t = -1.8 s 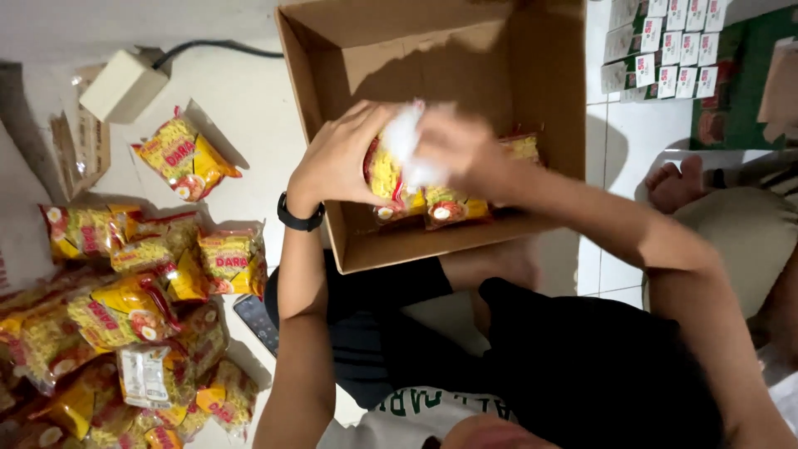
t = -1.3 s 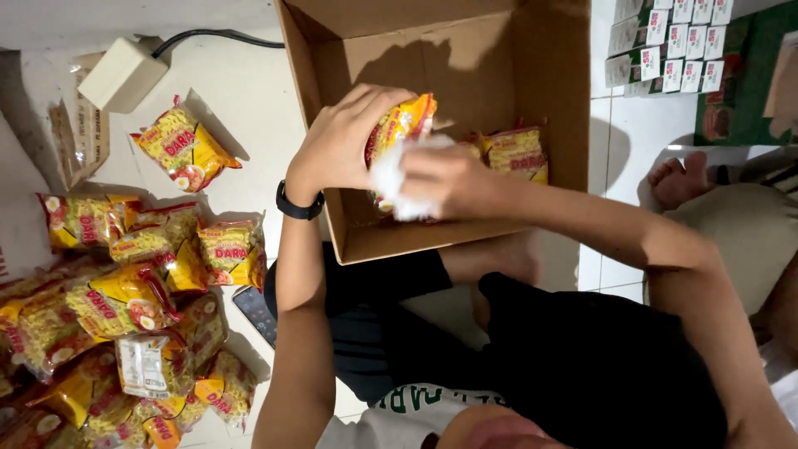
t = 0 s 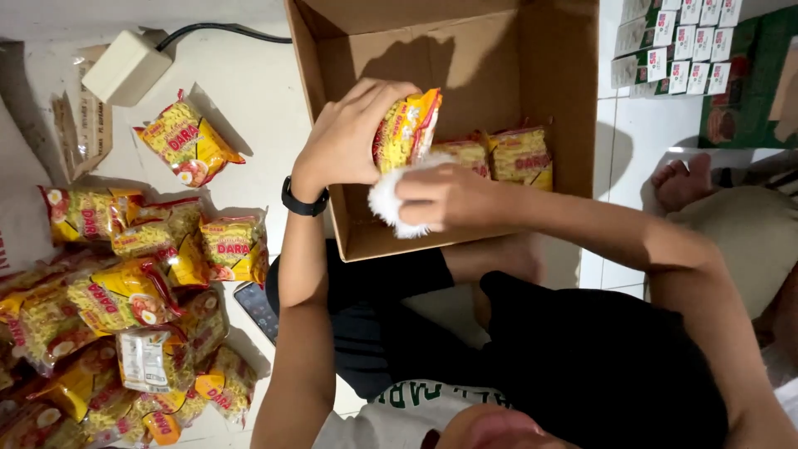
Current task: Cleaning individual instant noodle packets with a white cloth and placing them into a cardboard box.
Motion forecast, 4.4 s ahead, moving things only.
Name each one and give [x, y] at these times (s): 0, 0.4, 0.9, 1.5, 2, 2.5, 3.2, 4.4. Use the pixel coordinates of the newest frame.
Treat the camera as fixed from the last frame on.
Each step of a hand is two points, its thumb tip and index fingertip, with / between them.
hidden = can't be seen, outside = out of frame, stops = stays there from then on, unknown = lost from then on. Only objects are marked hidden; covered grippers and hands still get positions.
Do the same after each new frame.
fluffy white cloth: [400, 200] [405, 177] [402, 180] [433, 104] [421, 125] [409, 170] [428, 97] [408, 157]
left hand: [413, 156]/[415, 94] [409, 184]/[415, 98] [414, 175]/[414, 99] [411, 195]/[409, 108] [412, 195]/[411, 103] [406, 187]/[418, 96] [408, 192]/[405, 100] [408, 194]/[421, 101]
right hand: [398, 205]/[416, 207] [410, 181]/[415, 186] [413, 180]/[425, 195] [424, 127]/[425, 125] [426, 129]/[434, 142] [416, 202]/[422, 188] [415, 121]/[422, 119] [414, 171]/[425, 184]

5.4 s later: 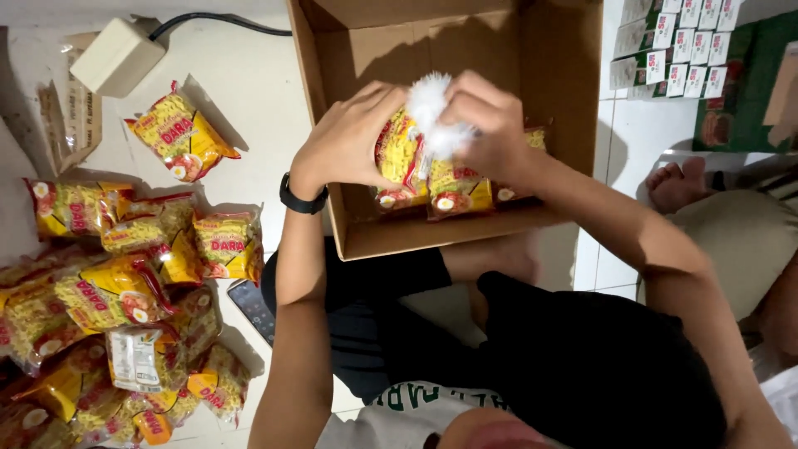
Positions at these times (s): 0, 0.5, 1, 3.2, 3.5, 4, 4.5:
yellow instant noodle packet: [403, 146] [401, 145] [401, 145] [433, 134] [438, 109] [428, 118] [432, 133]
fluffy white cloth: [435, 115] [435, 115] [432, 127] [488, 95] [453, 187] [458, 136] [460, 90]
left hand: [412, 193]/[409, 107] [414, 189]/[417, 98] [413, 187]/[418, 100] [379, 121]/[431, 104] [394, 116]/[435, 96] [391, 116]/[425, 95] [391, 125]/[434, 100]
right hand: [432, 132]/[439, 137] [426, 136]/[438, 135] [420, 158]/[429, 150] [475, 154]/[475, 161] [445, 219]/[438, 221] [452, 177]/[440, 156] [464, 125]/[441, 81]

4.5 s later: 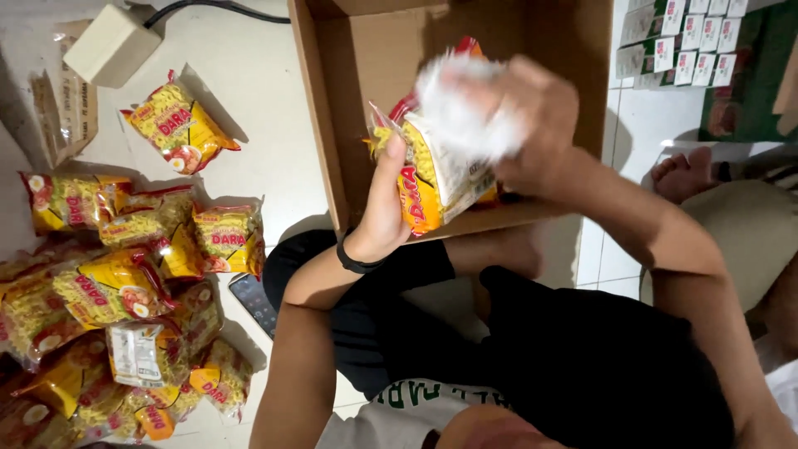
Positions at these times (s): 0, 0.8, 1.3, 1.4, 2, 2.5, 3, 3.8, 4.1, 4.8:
yellow instant noodle packet: [436, 147] [440, 157] [458, 162] [453, 162] [436, 127] [448, 150] [451, 150] [445, 145] [421, 118] [433, 118]
fluffy white cloth: [466, 105] [466, 118] [482, 108] [488, 124] [465, 130] [456, 90] [461, 99] [466, 100] [475, 136] [471, 174]
left hand: [393, 141]/[437, 112] [399, 101]/[442, 93] [411, 105]/[458, 96] [407, 117]/[462, 117] [388, 114]/[437, 93] [397, 115]/[435, 83] [386, 96]/[427, 77] [382, 91]/[434, 75] [363, 89]/[416, 69] [371, 127]/[446, 159]
right hand: [470, 142]/[447, 95] [477, 142]/[442, 110] [485, 128]/[480, 119] [492, 164]/[475, 153] [482, 165]/[451, 152] [487, 125]/[464, 113] [506, 133]/[463, 123] [496, 142]/[464, 133] [494, 187]/[455, 179] [458, 252]/[440, 237]

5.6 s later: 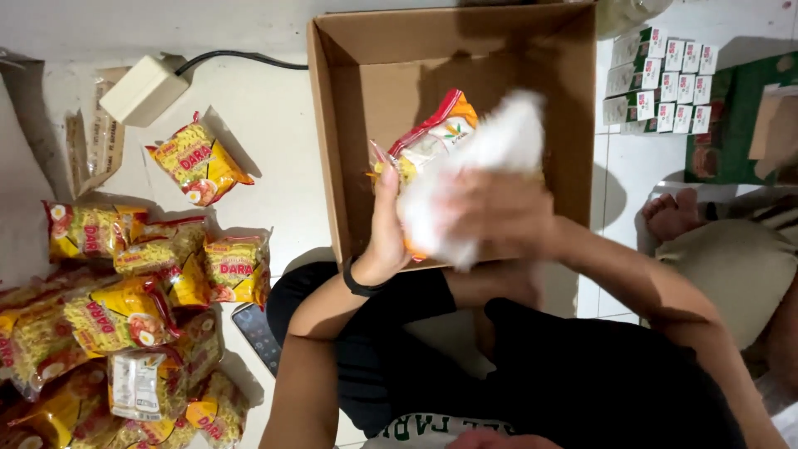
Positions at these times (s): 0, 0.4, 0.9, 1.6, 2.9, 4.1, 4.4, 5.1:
yellow instant noodle packet: [426, 156] [431, 150] [429, 153] [429, 159] [402, 152] [426, 160] [433, 174] [462, 204]
fluffy white cloth: [471, 175] [466, 173] [471, 198] [464, 178] [464, 190] [458, 167] [464, 154] [486, 155]
left hand: [386, 145]/[437, 141] [384, 141]/[441, 145] [374, 140]/[443, 153] [375, 130]/[429, 118] [343, 146]/[389, 114] [373, 145]/[427, 141] [381, 145]/[415, 120] [471, 215]/[456, 146]
right hand: [492, 231]/[449, 230] [476, 237]/[442, 227] [449, 263]/[429, 257] [478, 239]/[445, 223] [444, 253]/[426, 242] [475, 219]/[440, 212] [496, 199]/[470, 183] [502, 180]/[484, 180]

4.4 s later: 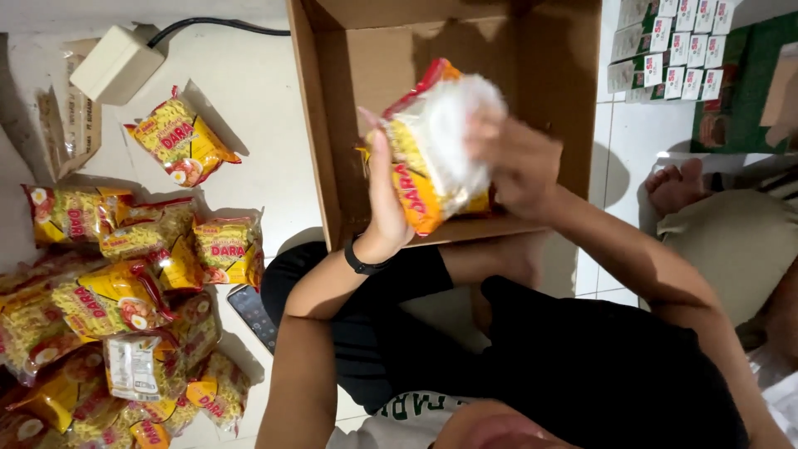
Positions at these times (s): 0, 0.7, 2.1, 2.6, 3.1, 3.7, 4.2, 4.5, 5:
yellow instant noodle packet: [426, 150] [457, 182] [453, 182] [408, 138] [408, 141] [459, 189] [449, 156] [452, 172] [450, 175]
fluffy white cloth: [459, 127] [482, 128] [493, 110] [459, 186] [438, 192] [475, 129] [479, 143] [468, 107] [461, 103]
left hand: [369, 121]/[406, 92] [466, 194]/[450, 119] [445, 175]/[429, 114] [338, 114]/[396, 89] [356, 132]/[437, 126] [421, 135]/[443, 103] [428, 128]/[470, 108] [424, 124]/[472, 118] [413, 125]/[472, 136]
right hand: [494, 175]/[466, 158] [500, 155]/[480, 155] [510, 168]/[489, 150] [478, 234]/[452, 224] [512, 290]/[423, 243] [481, 193]/[479, 167] [495, 223]/[470, 193] [514, 170]/[478, 153] [518, 144]/[476, 136]

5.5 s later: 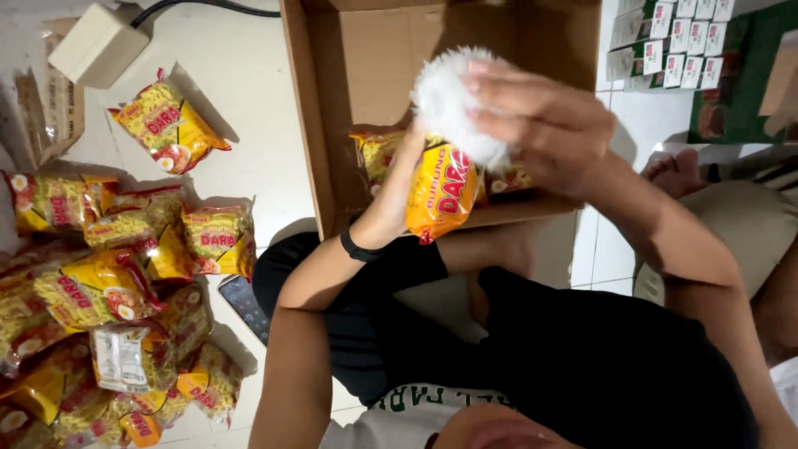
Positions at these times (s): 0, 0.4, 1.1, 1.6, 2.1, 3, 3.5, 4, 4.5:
yellow instant noodle packet: [444, 172] [440, 158] [434, 135] [431, 129] [441, 129] [440, 134] [435, 129] [429, 116] [441, 120]
fluffy white cloth: [460, 105] [479, 128] [462, 179] [464, 172] [474, 168] [471, 191] [467, 174] [484, 151] [559, 123]
left hand: [420, 111]/[452, 97] [414, 115]/[459, 110] [397, 99]/[460, 120] [389, 116]/[443, 106] [411, 115]/[451, 109] [414, 157]/[421, 115] [396, 115]/[449, 104] [404, 100]/[393, 79] [437, 127]/[426, 93]
right hand: [488, 172]/[469, 137] [497, 195]/[470, 178] [478, 222]/[450, 213] [490, 254]/[444, 233] [458, 230]/[441, 223] [464, 250]/[435, 247] [459, 241]/[443, 228] [531, 213]/[468, 210] [572, 76]/[556, 78]

